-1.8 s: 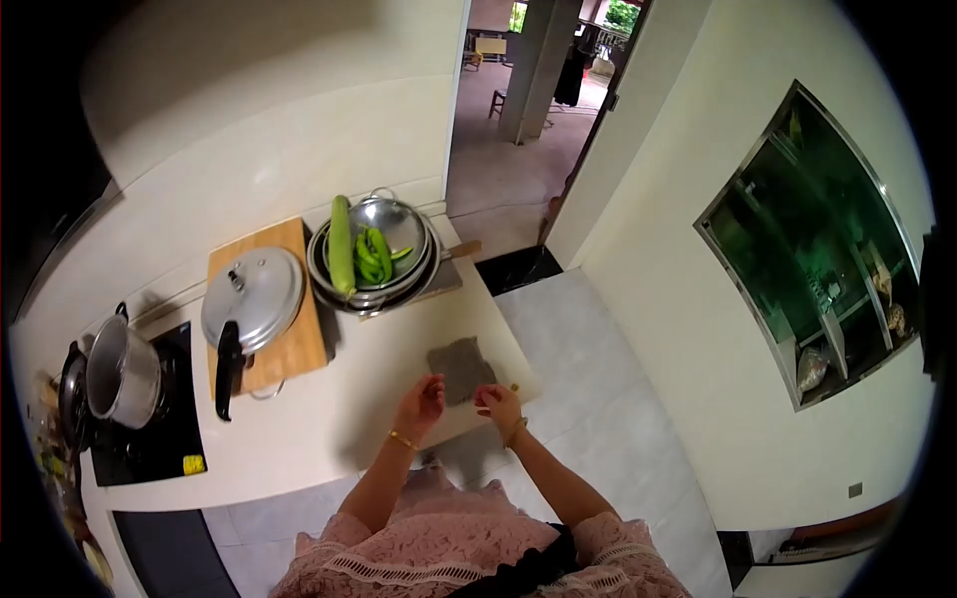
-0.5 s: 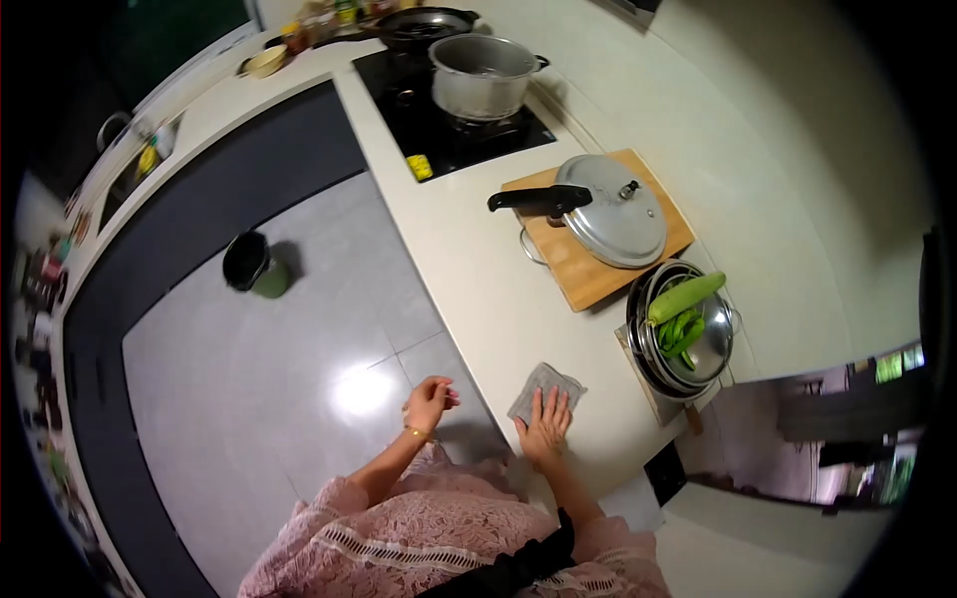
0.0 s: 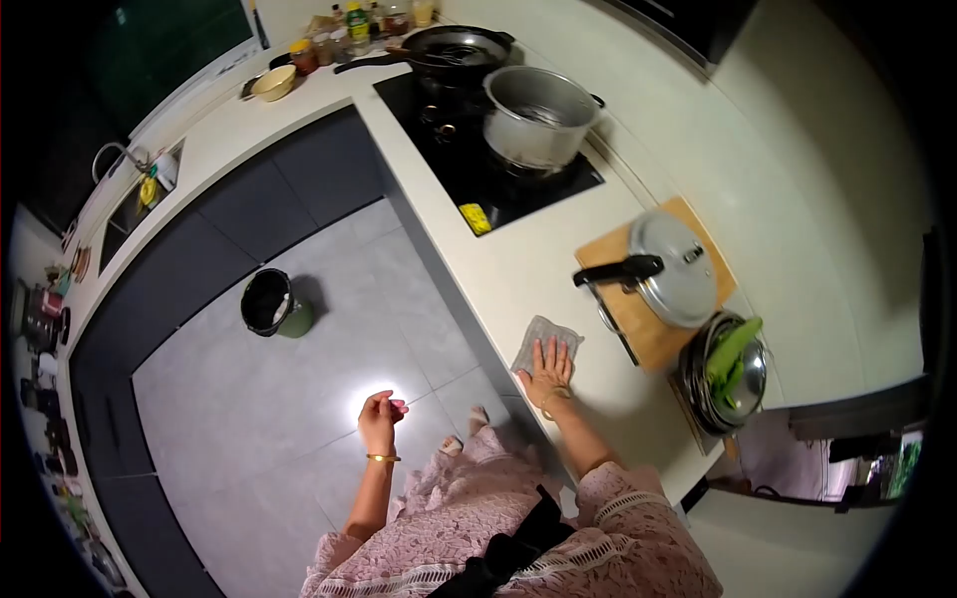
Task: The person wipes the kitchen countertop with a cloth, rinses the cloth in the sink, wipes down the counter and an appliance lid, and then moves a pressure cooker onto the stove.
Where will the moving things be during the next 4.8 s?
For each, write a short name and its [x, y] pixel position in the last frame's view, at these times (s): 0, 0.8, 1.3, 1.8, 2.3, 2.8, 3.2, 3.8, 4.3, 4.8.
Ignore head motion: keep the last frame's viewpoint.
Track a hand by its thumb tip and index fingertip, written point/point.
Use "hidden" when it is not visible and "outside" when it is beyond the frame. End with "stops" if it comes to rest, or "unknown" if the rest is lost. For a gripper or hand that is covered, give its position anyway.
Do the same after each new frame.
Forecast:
gray cleaning cloth: [548, 352] [431, 206] [389, 145] [323, 99] [209, 161] [193, 164] [165, 181] [126, 210] [182, 161] [224, 112]
left hand: [385, 397]/[391, 395] [343, 241]/[349, 241] [293, 175]/[299, 173] [223, 196]/[226, 193] [185, 197]/[187, 195] [169, 199]/[172, 198] [154, 215]/[156, 213] [113, 261]/[115, 260] [129, 197]/[131, 196] [136, 193]/[139, 192]

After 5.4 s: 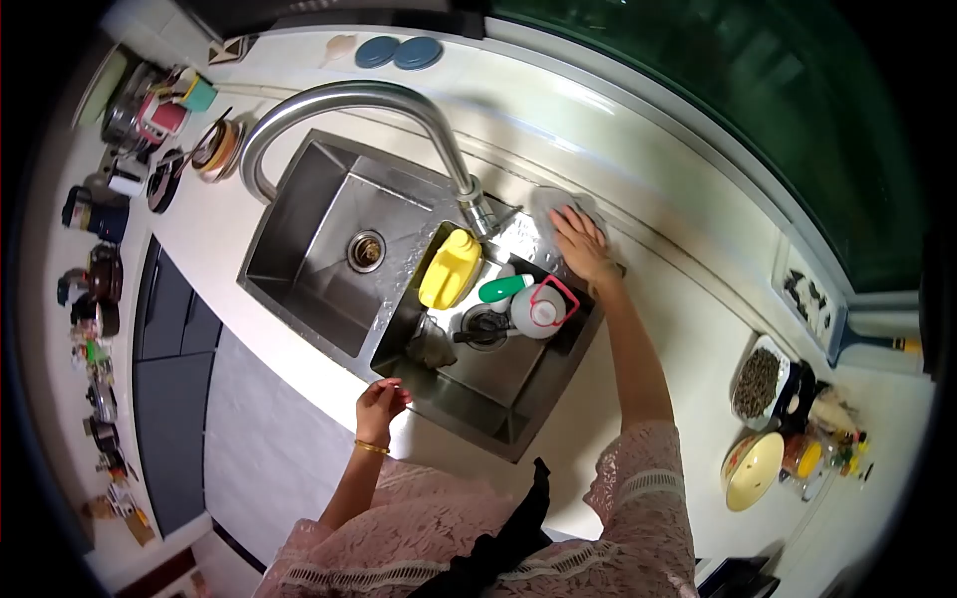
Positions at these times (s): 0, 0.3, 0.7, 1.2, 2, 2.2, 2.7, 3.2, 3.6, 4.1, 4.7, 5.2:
gray cleaning cloth: [565, 218] [514, 196] [570, 248] [594, 342] [537, 108] [483, 100] [696, 285] [500, 184] [638, 265] [352, 404] [278, 286] [243, 340]
left hand: [390, 386]/[398, 383] [376, 395]/[384, 391] [373, 392]/[381, 389] [372, 386]/[381, 384] [376, 384]/[383, 381] [362, 385]/[368, 381] [387, 384]/[395, 382] [367, 389]/[376, 386] [348, 389]/[356, 385] [280, 370]/[287, 366] [198, 370]/[202, 367] [197, 352]/[201, 348]
right hand: [559, 238]/[555, 215] [515, 229]/[498, 220] [585, 282]/[563, 279] [619, 352]/[614, 337] [533, 122]/[536, 99] [483, 110]/[474, 88] [707, 299]/[709, 286] [517, 200]/[493, 184] [655, 275]/[653, 260] [369, 420]/[355, 399] [282, 300]/[283, 285] [252, 356]/[237, 342]

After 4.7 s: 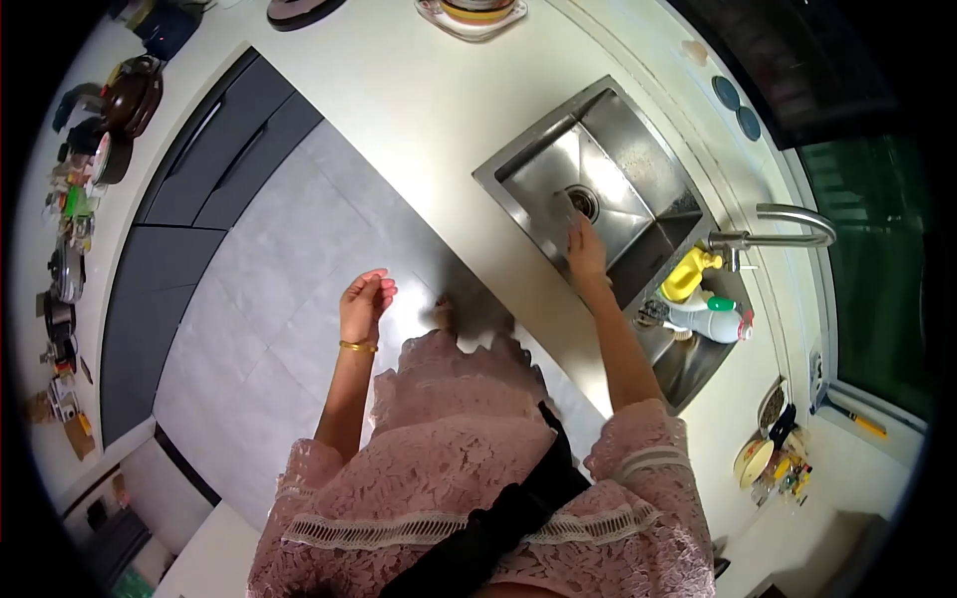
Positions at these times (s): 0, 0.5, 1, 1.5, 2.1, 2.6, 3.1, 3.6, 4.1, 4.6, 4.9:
gray cleaning cloth: [568, 217] [481, 255] [498, 112] [600, 146] [430, 135] [437, 58] [480, 49] [488, 42] [523, 28] [570, 48] [511, 81]
stack of dishes with chopsticks and ladle: [474, 12] [474, 12] [474, 12] [474, 12] [474, 12] [474, 12] [474, 12] [481, 0] outside stops
left hand: [376, 277]/[384, 272] [401, 250]/[409, 246] [425, 220]/[432, 216] [444, 204]/[454, 203] [348, 166]/[356, 164] [284, 113]/[291, 112] [369, 43]/[377, 46] [438, 12]/[440, 15] outside/[457, 0] outside/[452, 2] [426, 12]/[429, 13]
right hand: [576, 235]/[573, 217] [488, 281]/[474, 255] [498, 131]/[494, 106] [596, 138]/[602, 139] [414, 181]/[411, 152] [421, 80]/[417, 67] [454, 56]/[454, 37] [461, 45]/[461, 28] [495, 31]/[494, 20] [551, 63]/[555, 47] [490, 101]/[493, 81]

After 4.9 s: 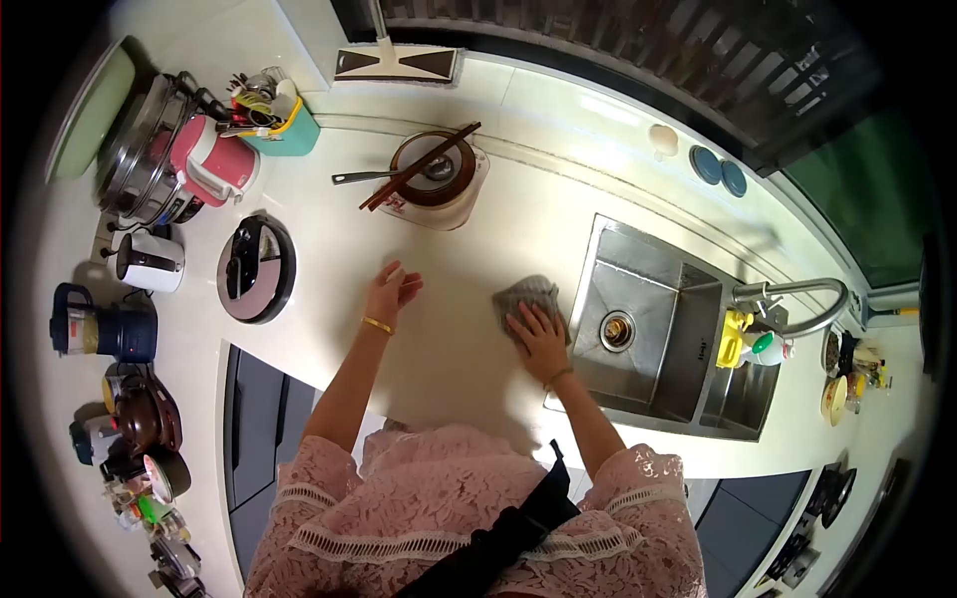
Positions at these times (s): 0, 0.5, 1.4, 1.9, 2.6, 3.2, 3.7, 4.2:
gray cleaning cloth: [528, 306] [494, 337] [416, 256] [583, 198] [518, 388] [623, 418] [709, 383] [728, 270]
left hand: [400, 272]/[398, 262] [359, 345]/[367, 340] [320, 351]/[329, 349] [392, 323]/[400, 323] [394, 374]/[403, 375] [444, 384]/[452, 382] [584, 412]/[588, 409] [566, 413]/[570, 410]
right hand: [521, 340]/[513, 318] [507, 350]/[510, 322] [395, 278]/[389, 256] [569, 209]/[561, 189] [492, 398]/[497, 379] [610, 426]/[615, 406] [692, 393]/[711, 378] [721, 279]/[733, 268]

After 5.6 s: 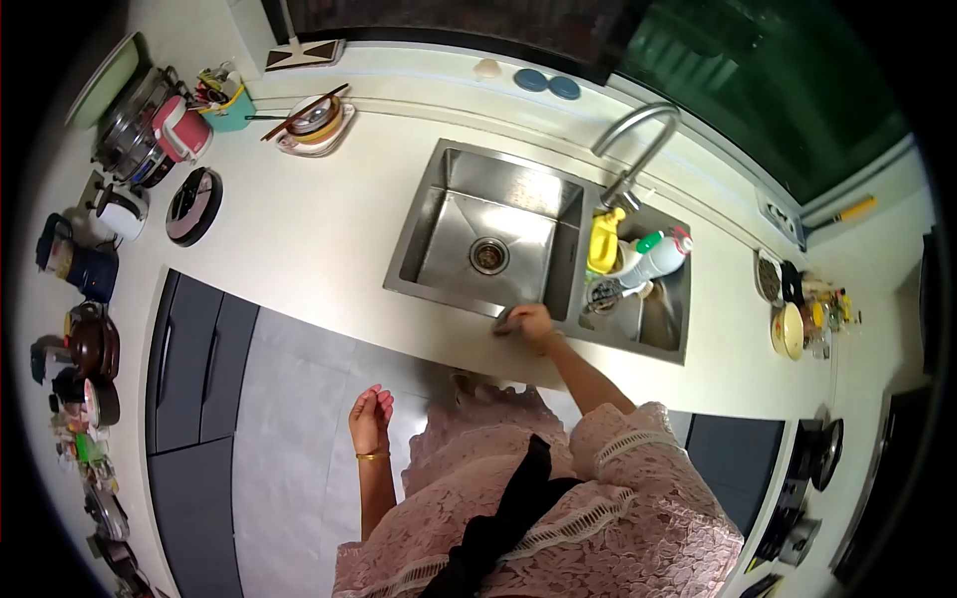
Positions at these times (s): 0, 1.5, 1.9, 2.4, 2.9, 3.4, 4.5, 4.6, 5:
gray cleaning cloth: [510, 321] [634, 176] [643, 199] [688, 213] [638, 300] [608, 323] hidden hidden [570, 256]
yellow dish soap bottle: [604, 242] [604, 242] [604, 242] [604, 242] [604, 242] [605, 240] [644, 218] [643, 214] [630, 210]
left hand: [371, 393]/[378, 388] [523, 308]/[529, 307] [541, 296]/[544, 296] [565, 279]/[568, 280] [612, 236]/[613, 238] [611, 243]/[599, 236] [643, 213]/[643, 209] [638, 205]/[639, 200] [626, 196]/[622, 194]
right hand: [519, 317]/[507, 318] [643, 181]/[636, 173] [648, 209]/[639, 202] [702, 218]/[694, 212] [636, 306]/[634, 297] [607, 330]/[604, 335] [577, 305]/[573, 298] [583, 287]/[579, 282] [564, 270]/[562, 263]

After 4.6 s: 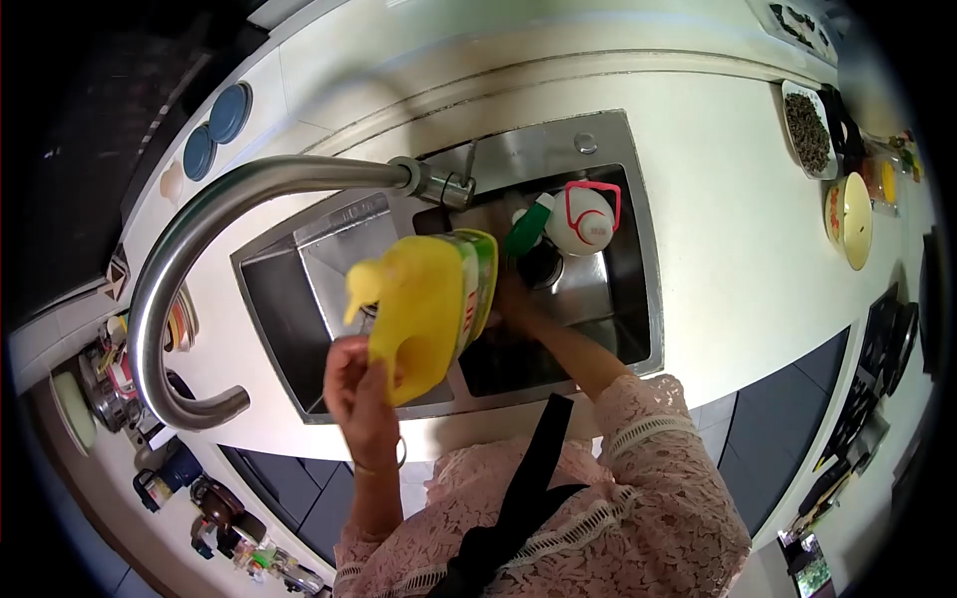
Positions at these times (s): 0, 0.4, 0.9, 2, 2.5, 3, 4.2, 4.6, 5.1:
gray cleaning cloth: hidden [464, 233] [451, 237] [593, 296] [498, 354] [436, 377] [339, 367] [338, 386] [320, 384]
yellow dish soap bottle: [425, 311] [396, 325] [374, 365] [454, 261] [465, 261] [478, 258] stops
left hand: [375, 364]/[372, 349] [333, 394]/[335, 373] [324, 430]/[323, 414] [451, 283]/[439, 276] [465, 289]/[450, 278] [409, 362]/[423, 352] [310, 367]/[322, 351] [311, 386]/[325, 370] [312, 389]/[332, 363]
right hand: [482, 303]/[481, 284] [461, 264]/[458, 249] [434, 238]/[436, 221] [605, 323]/[607, 317] [518, 365]/[514, 355] [447, 388]/[433, 367] [454, 216]/[462, 235] [445, 232]/[457, 252] [319, 418]/[307, 365]

